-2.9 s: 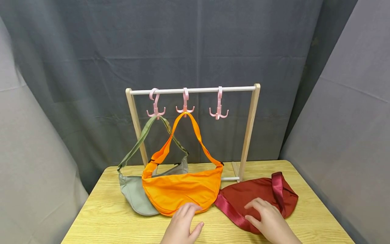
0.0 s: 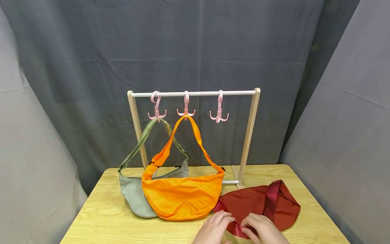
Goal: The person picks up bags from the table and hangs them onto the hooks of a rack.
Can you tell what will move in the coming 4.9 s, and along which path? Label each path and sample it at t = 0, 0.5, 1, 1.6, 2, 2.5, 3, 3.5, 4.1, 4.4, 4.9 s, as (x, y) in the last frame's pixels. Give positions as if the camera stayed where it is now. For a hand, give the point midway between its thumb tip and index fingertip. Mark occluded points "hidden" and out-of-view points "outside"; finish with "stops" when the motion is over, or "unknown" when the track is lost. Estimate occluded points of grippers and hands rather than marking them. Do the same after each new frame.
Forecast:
dark red shoulder bag: (258, 206) (259, 205) (259, 205) (259, 204) (259, 204) (259, 205) (259, 207) (259, 209) (259, 211) (259, 212) (259, 214)
left hand: (238, 226) (239, 222) (239, 222) (238, 221) (237, 219) (236, 215) (234, 210) (232, 204) (231, 199) (233, 195) (235, 189)
right hand: (245, 226) (245, 220) (245, 221) (244, 223) (245, 220) (249, 215) (253, 210) (254, 205) (256, 199) (257, 195) (260, 186)

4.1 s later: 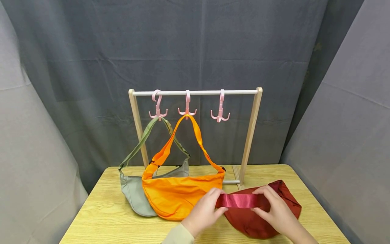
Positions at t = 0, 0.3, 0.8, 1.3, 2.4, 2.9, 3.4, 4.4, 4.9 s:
dark red shoulder bag: (260, 211) (259, 212) (260, 214) (260, 216) (258, 217) (255, 220) (252, 221) (240, 223) (235, 223)
left hand: (232, 199) (234, 195) (236, 189) (236, 186) (232, 179) (229, 175) (224, 172) (217, 160) (215, 153)
right hand: (257, 200) (258, 195) (261, 187) (262, 182) (261, 171) (259, 167) (254, 163) (248, 152) (248, 145)

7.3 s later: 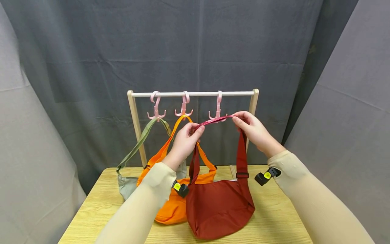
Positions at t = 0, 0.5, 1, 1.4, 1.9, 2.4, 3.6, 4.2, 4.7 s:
left hand: (209, 128) (207, 124) (207, 122) (207, 121) (207, 120) (206, 121) (209, 130) (210, 133) (211, 133)
right hand: (237, 119) (234, 117) (234, 116) (232, 116) (230, 116) (228, 118) (229, 122) stops

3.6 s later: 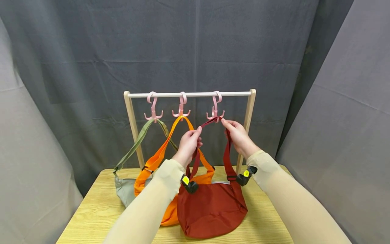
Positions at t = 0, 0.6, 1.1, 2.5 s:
left hand: (207, 130) (208, 133) (208, 133) (207, 138)

